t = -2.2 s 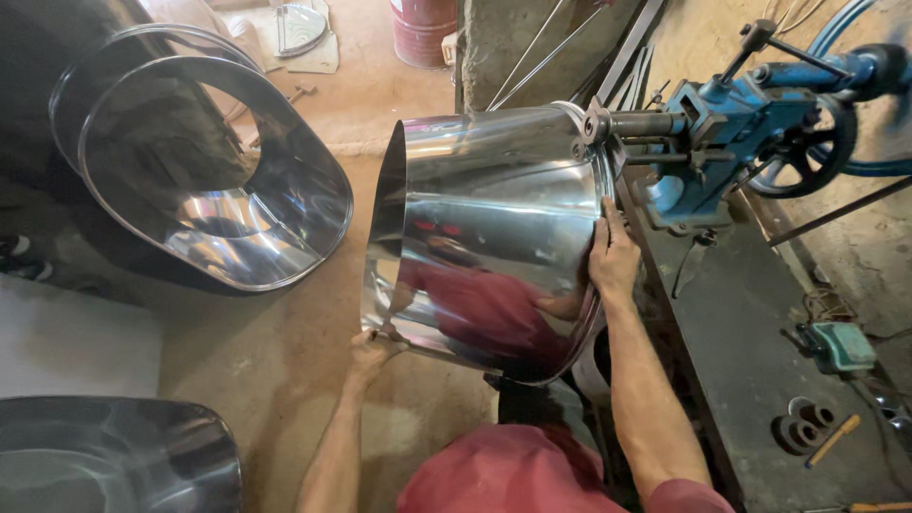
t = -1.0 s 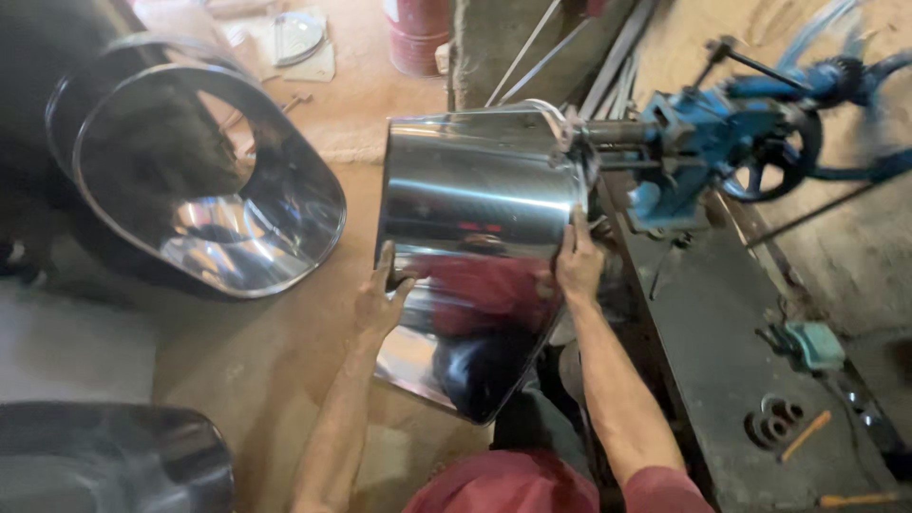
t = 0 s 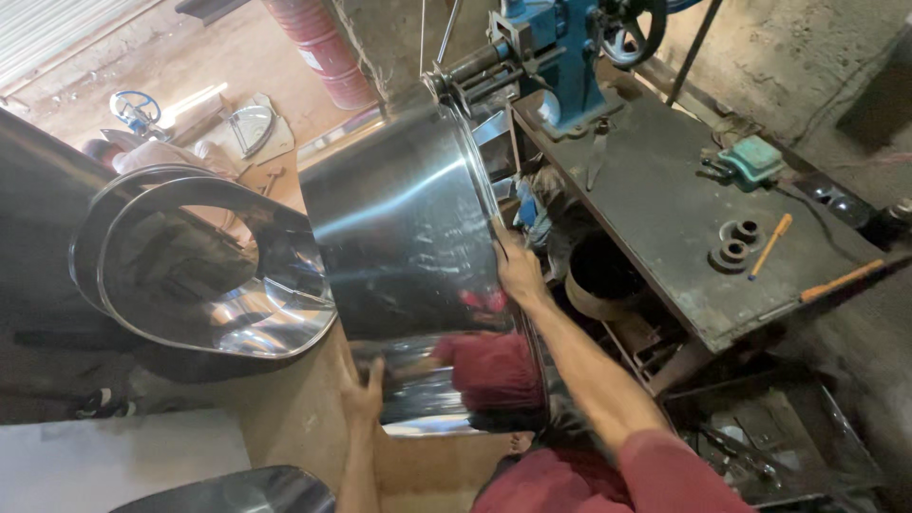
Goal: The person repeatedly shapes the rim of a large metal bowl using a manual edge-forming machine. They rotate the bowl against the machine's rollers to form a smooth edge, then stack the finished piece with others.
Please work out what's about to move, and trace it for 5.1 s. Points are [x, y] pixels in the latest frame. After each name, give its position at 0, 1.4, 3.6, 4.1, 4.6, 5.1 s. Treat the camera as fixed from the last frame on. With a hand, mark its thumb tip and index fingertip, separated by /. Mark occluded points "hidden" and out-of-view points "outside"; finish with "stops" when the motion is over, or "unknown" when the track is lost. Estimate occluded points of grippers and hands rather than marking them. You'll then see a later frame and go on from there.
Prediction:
shiny tapered steel bowl shell: [420, 271] [412, 229] [405, 227] [405, 226] [403, 223] [397, 213]
left hand: [380, 360]/[340, 345] [352, 289]/[345, 301] [386, 342]/[366, 336] [376, 339]/[368, 336] [373, 314]/[365, 312] [360, 268]/[351, 279]
right hand: [491, 241]/[492, 211] [522, 247]/[521, 254] unknown

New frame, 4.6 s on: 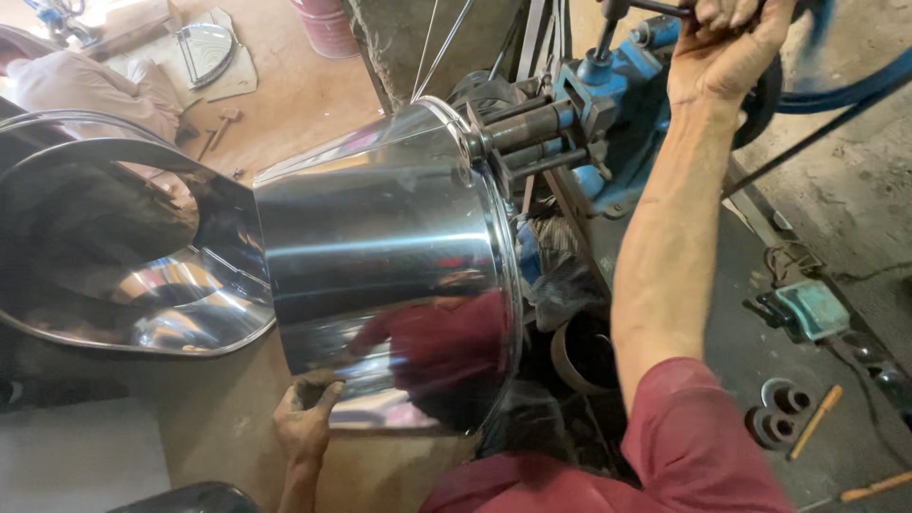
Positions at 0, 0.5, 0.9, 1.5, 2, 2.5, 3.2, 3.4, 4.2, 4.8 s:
shiny tapered steel bowl shell: [388, 271] [384, 267] [384, 292] [404, 359] [415, 360] [403, 320] [393, 244] [387, 231] [388, 256] [393, 280]
dark metal crank handle: [658, 7] [615, 14] hidden hidden hidden hidden hidden hidden hidden hidden
left hand: [337, 386]/[326, 380] [329, 339]/[315, 346] [316, 336]/[266, 310] [318, 412]/[286, 378] [323, 405]/[292, 367] [335, 411]/[270, 364] [352, 428]/[338, 395] [352, 414]/[328, 378] [351, 391]/[338, 366] [338, 405]/[327, 394]
right hand: outside/[747, 32] [601, 41]/[582, 46] [485, 314]/[519, 262] [530, 464]/[550, 422] [547, 428]/[562, 392] [528, 394]/[544, 361] [501, 332]/[519, 300] [494, 322]/[511, 290] [491, 314]/[505, 283] [499, 319]/[509, 285]

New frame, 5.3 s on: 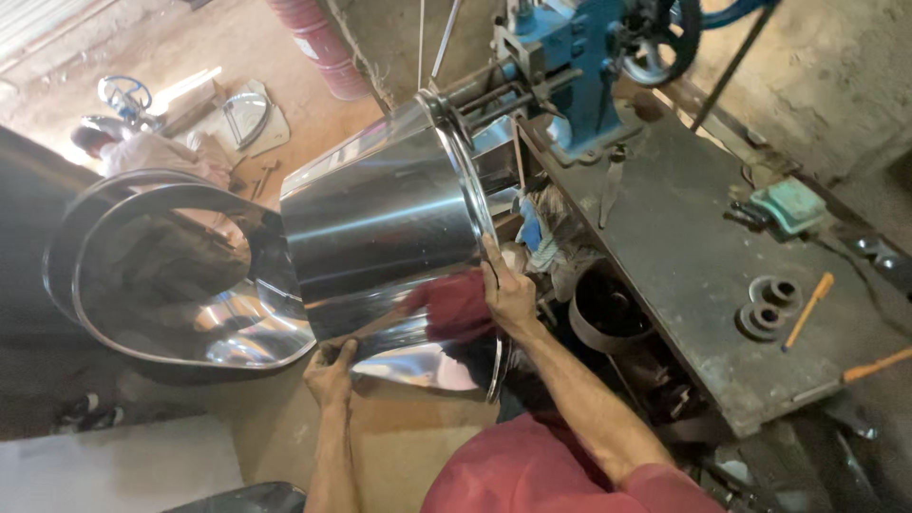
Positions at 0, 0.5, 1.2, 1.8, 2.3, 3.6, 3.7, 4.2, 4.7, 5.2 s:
shiny tapered steel bowl shell: [392, 249] [390, 243] [397, 282] [407, 315] [409, 320] [392, 237] [389, 230] [386, 220] [394, 244] [392, 245]
left hand: [352, 342]/[344, 339] [345, 302]/[339, 310] [397, 430]/[389, 423] [377, 493]/[361, 489] [360, 457]/[343, 455] [341, 304]/[322, 315] [338, 292]/[319, 304] [357, 356]/[350, 345] [376, 376]/[362, 367] [360, 374]/[349, 367]
right hand: [484, 265]/[489, 235] [487, 219]/[496, 197] [515, 340]/[518, 326] [533, 348]/[531, 361] [545, 324]/[543, 334] [503, 234]/[503, 245] [498, 232]/[500, 246] [507, 245]/[511, 250] [729, 225]/[762, 207] [733, 214]/[747, 200]

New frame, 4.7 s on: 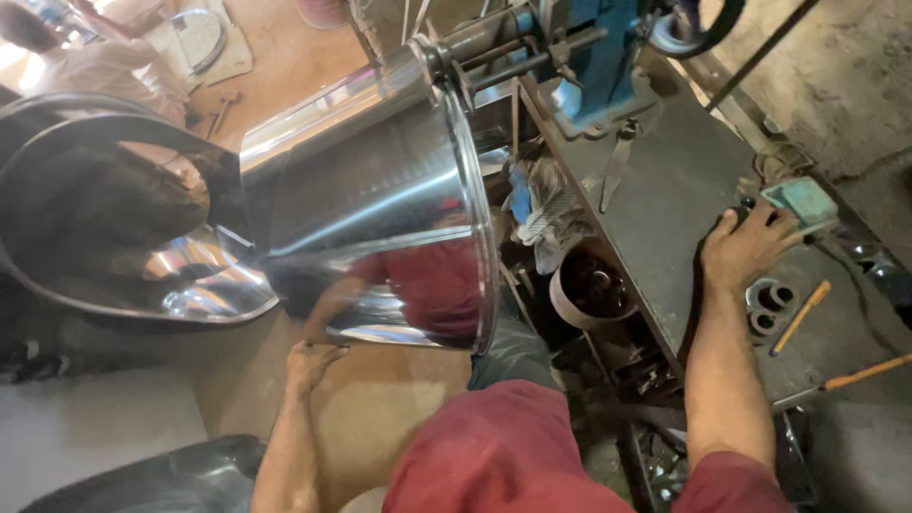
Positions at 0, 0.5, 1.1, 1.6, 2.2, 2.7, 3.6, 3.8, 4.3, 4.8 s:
shiny tapered steel bowl shell: [373, 207] [372, 209] [367, 200] [379, 213] [397, 218] [384, 171] [360, 186] [361, 183] stops
left hand: [350, 347]/[335, 336] [333, 347]/[321, 339] [314, 299]/[306, 296] [327, 259]/[313, 275] [349, 247]/[319, 236] [348, 243]/[336, 236] [353, 236]/[330, 230] stops
right hand: [729, 216]/[766, 201] [736, 206]/[753, 192] [748, 211]/[770, 202] [767, 177]/[815, 173] outside outside outside outside outside outside

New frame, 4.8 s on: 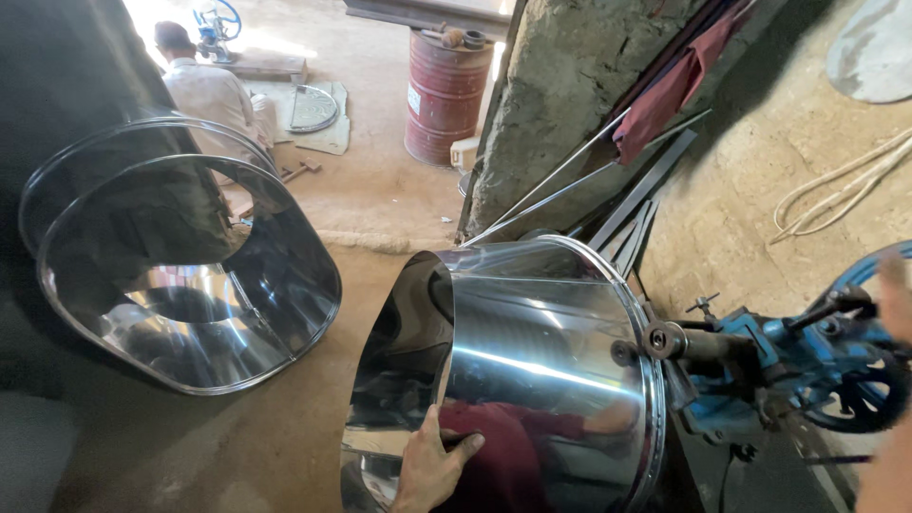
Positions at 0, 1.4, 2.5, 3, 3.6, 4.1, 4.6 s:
shiny tapered steel bowl shell: [502, 378] [491, 387] [412, 369] [314, 336] [250, 302] [284, 344] [320, 363]
shiny tapered steel bowl shell: [190, 274] [190, 274] [190, 274] [190, 274] [200, 240] [230, 285] [251, 306]
left hand: [480, 439]/[441, 405] [456, 414]/[456, 414] [346, 294]/[335, 311] [190, 224]/[188, 243] [137, 188]/[123, 181] [163, 286]/[164, 274] [161, 216]/[184, 233]
right hand: [848, 266]/[896, 265] [653, 418]/[633, 433] [514, 381]/[501, 378] [350, 345]/[344, 344] [213, 260]/[226, 251] [249, 266]/[242, 282] [243, 325]/[248, 333]

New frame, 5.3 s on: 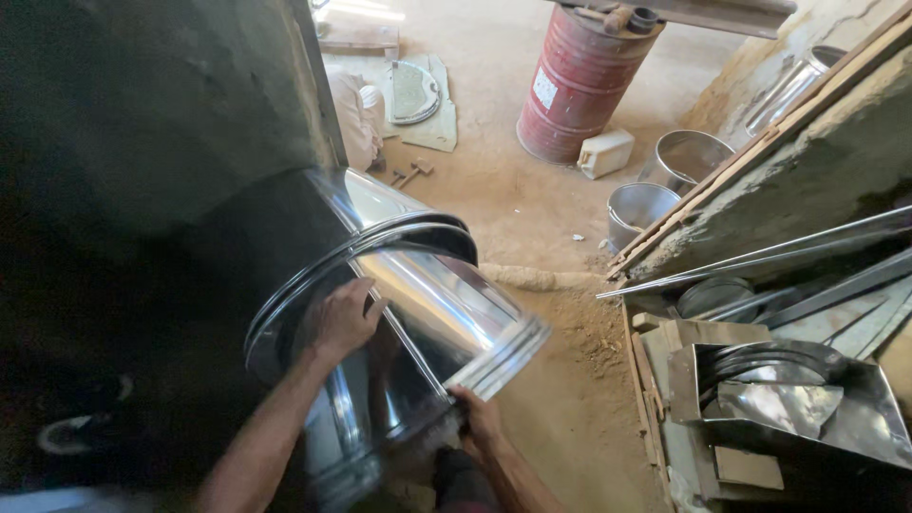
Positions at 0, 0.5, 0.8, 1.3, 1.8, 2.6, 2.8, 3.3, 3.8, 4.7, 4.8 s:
shiny tapered steel bowl shell: [449, 406] [402, 383] [415, 383] [413, 397] stops
shiny tapered steel bowl shell: [406, 349] [373, 320] [274, 427] stops
left hand: [383, 307]/[365, 289] [362, 426]/[320, 386] outside outside outside outside outside outside outside outside outside
right hand: [451, 389]/[454, 384] [384, 323]/[392, 322] [407, 315]/[401, 318] outside outside outside outside outside outside outside outside

